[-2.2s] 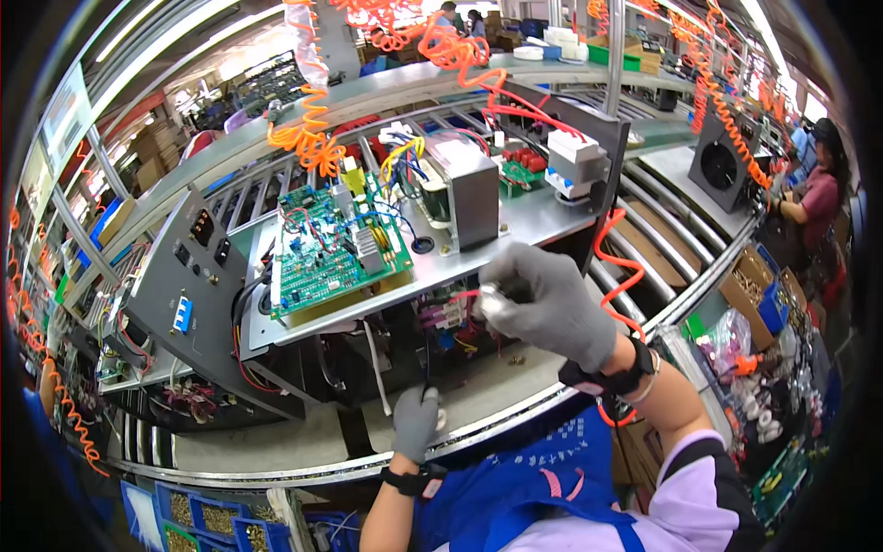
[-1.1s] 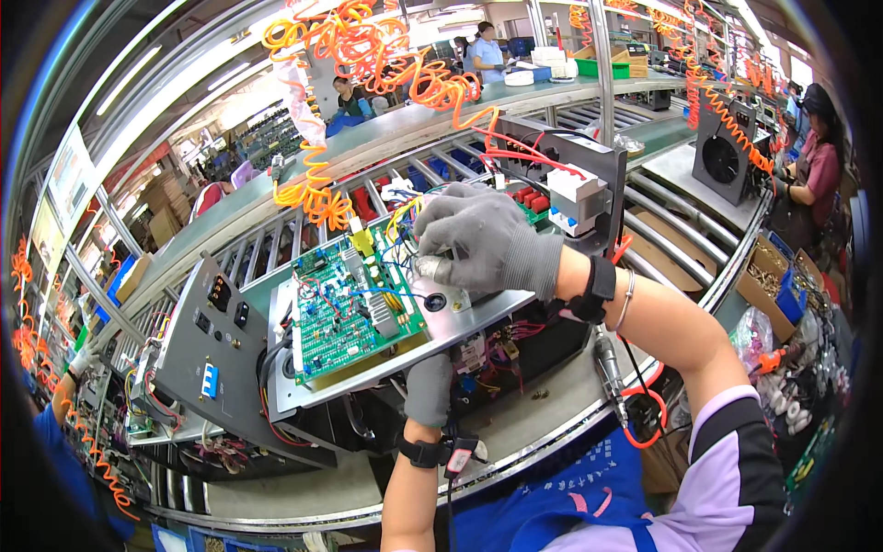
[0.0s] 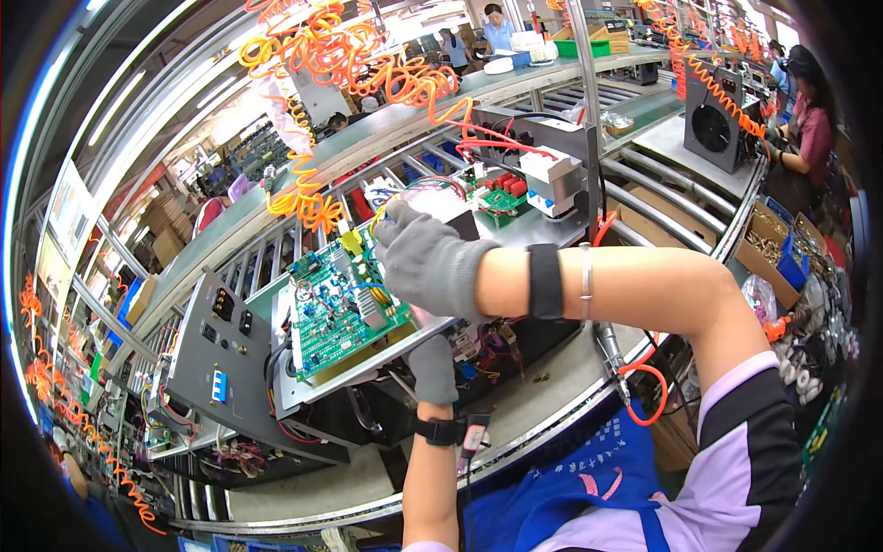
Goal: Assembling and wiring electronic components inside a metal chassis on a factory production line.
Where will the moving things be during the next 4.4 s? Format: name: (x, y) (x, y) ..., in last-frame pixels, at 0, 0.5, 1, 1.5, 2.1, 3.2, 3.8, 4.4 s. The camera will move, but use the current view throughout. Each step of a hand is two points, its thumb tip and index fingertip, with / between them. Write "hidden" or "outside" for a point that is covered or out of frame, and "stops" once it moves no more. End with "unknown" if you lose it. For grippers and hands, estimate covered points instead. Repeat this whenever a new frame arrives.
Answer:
black cable with white plug and ring: hidden hidden hidden (427, 284) (423, 287) (412, 291) (412, 271) (411, 253)
left hand: (432, 322)/(429, 306) (447, 336)/(439, 315) (455, 347)/(440, 330) (471, 403)/(459, 401) (470, 393)/(480, 405) (429, 351)/(415, 339) (433, 360)/(426, 355) (454, 417)/(435, 412)
right hand: (418, 282)/(408, 268) (426, 300)/(423, 289) (426, 293)/(415, 283) (408, 273)/(390, 260) (402, 269)/(384, 254) (387, 257)/(366, 255) (378, 183)/(369, 177) (401, 139)/(396, 136)

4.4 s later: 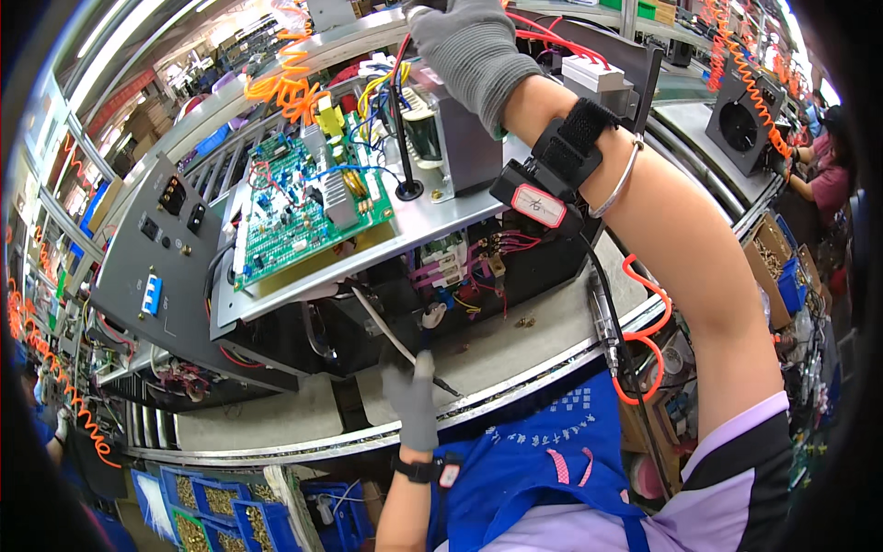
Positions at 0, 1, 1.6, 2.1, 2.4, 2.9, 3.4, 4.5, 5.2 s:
black cable with white plug and ring: (402, 145) (394, 152) (380, 152) (379, 148) (389, 143) (392, 148) (392, 148) (378, 157) (373, 167)
gray sleeved cable with blue leads: (389, 333) (382, 337) (377, 337) (384, 335) (394, 340) (370, 352) (384, 330) (381, 321) (409, 321)
left hand: (421, 355)/(399, 345) (408, 345)/(420, 339) (411, 349)/(418, 342) (426, 338)/(430, 330) (433, 349)/(440, 351) (405, 354)/(413, 356) (424, 338)/(426, 329) (405, 325)/(408, 324) (404, 324)/(411, 325)
right hand: (417, 6)/(411, 5) (436, 325)/(441, 319) (443, 313)/(431, 304) (501, 320)/(498, 302) (459, 332)/(443, 327) (473, 329)/(461, 326) (466, 330)/(453, 325) (459, 301)/(454, 301) (458, 308)/(452, 302)

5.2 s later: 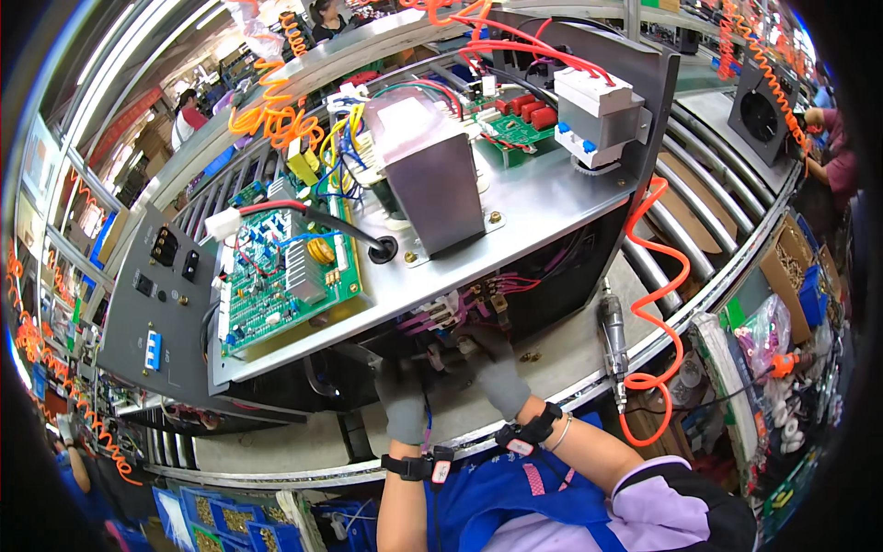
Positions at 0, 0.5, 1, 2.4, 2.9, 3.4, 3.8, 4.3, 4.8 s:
thin red wires: hidden hidden (501, 329) (488, 334) (488, 325) (480, 346) (491, 342) (496, 341) (487, 342)
left hand: (407, 357)/(415, 357) (418, 370)/(425, 365) (419, 418)/(414, 406) (534, 359)/(501, 343) (513, 329)/(509, 323) (483, 384)/(492, 379) (489, 384)/(497, 373) (509, 376)/(509, 360) (485, 367)/(501, 360)
right hand: (460, 343)/(454, 337) (482, 374)/(480, 341) (555, 379)/(555, 353) (565, 434)/(560, 419) (571, 431)/(568, 415) (537, 379)/(535, 363) (513, 334)/(516, 322) (515, 387)/(510, 387) (549, 411)/(535, 395)

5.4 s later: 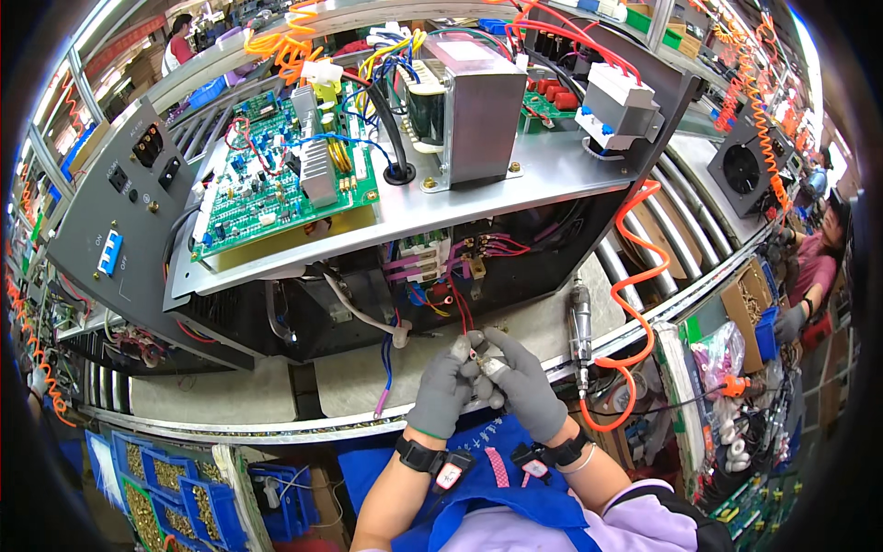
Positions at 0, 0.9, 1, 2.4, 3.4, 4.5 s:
gray sleeved cable with blue leads: (373, 322) (373, 322) (373, 322) (351, 301) (336, 295) (344, 293)
thin red wires: (464, 315) (490, 297) (489, 295) (461, 308) stops
left hand: (458, 343)/(480, 342) (447, 381)/(451, 364) (427, 388)/(440, 376) (418, 342)/(419, 326) (423, 298)/(420, 281) (420, 286)/(417, 269)
right hand: (490, 364)/(484, 333) (513, 334)/(513, 317) (518, 327)/(519, 310) (473, 295)/(466, 280) (438, 300)/(440, 287) (436, 281)/(442, 260)

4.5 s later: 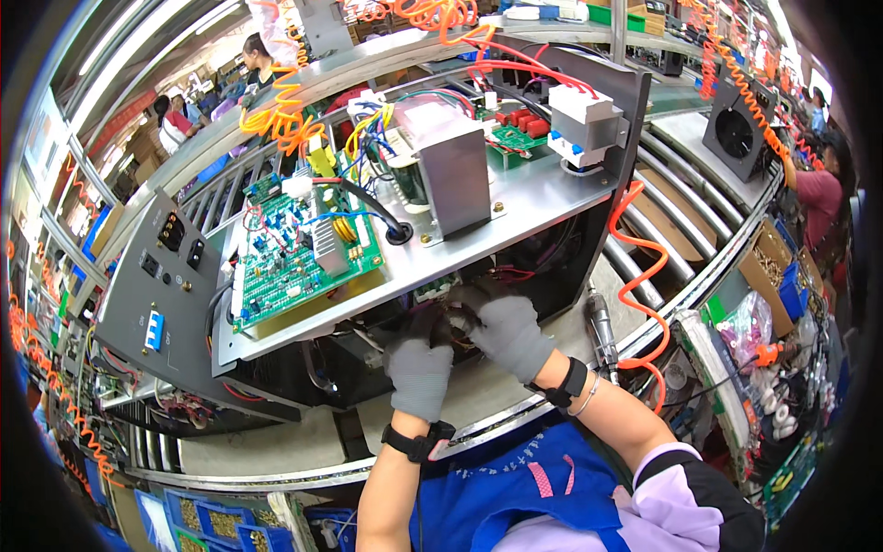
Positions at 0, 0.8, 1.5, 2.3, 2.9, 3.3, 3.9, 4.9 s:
gray sleeved cable with blue leads: (373, 342) (393, 353) (395, 352) (381, 351) stops
pneumatic screwdriver with orange hose: (602, 330) (602, 330) (602, 330) (602, 330) (602, 329) (631, 393) (534, 421) (526, 420)
left hand: (440, 326)/(436, 311) (428, 332)/(453, 338) (432, 310)/(457, 324) (422, 306)/(442, 319) (428, 303)/(448, 320) (434, 305)/(450, 315) (426, 306)/(442, 324) (424, 309)/(440, 318)
right hand: (454, 318)/(457, 298) (454, 314)/(465, 298) (458, 312)/(457, 299) (695, 268)/(690, 257) (594, 337)/(603, 303) (651, 398)/(610, 376) (527, 448)/(515, 391) (527, 432)/(511, 387)

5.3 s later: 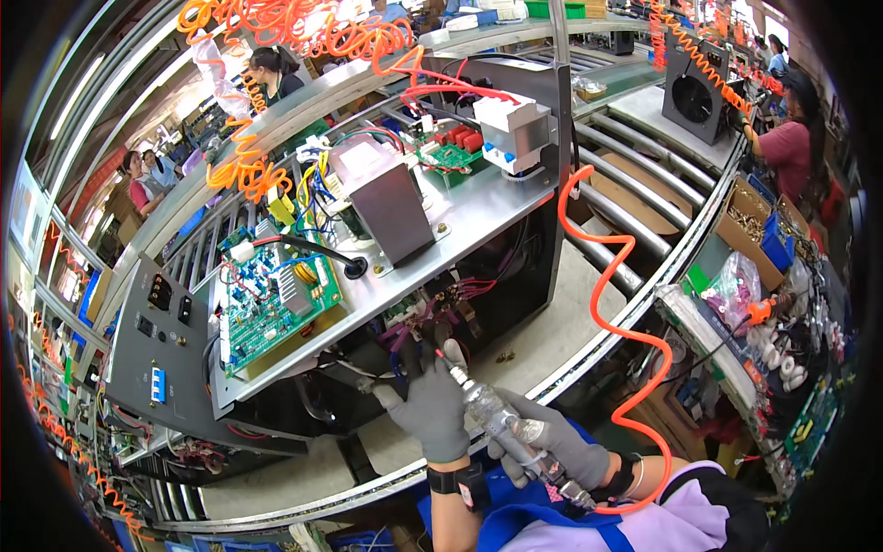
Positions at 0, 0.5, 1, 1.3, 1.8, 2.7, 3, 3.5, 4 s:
pneumatic screwdriver with orange hose: (502, 425) (497, 433) (494, 430) (490, 431) (489, 438) (483, 433) (490, 437) (505, 455) (491, 469)
right hand: (515, 427)/(489, 397) (503, 439)/(484, 401) (501, 447)/(484, 404) (499, 447)/(482, 406) (493, 456)/(478, 406) (482, 448)/(470, 397) (483, 447)/(472, 395) (519, 485)/(504, 433) (522, 495)/(513, 441)

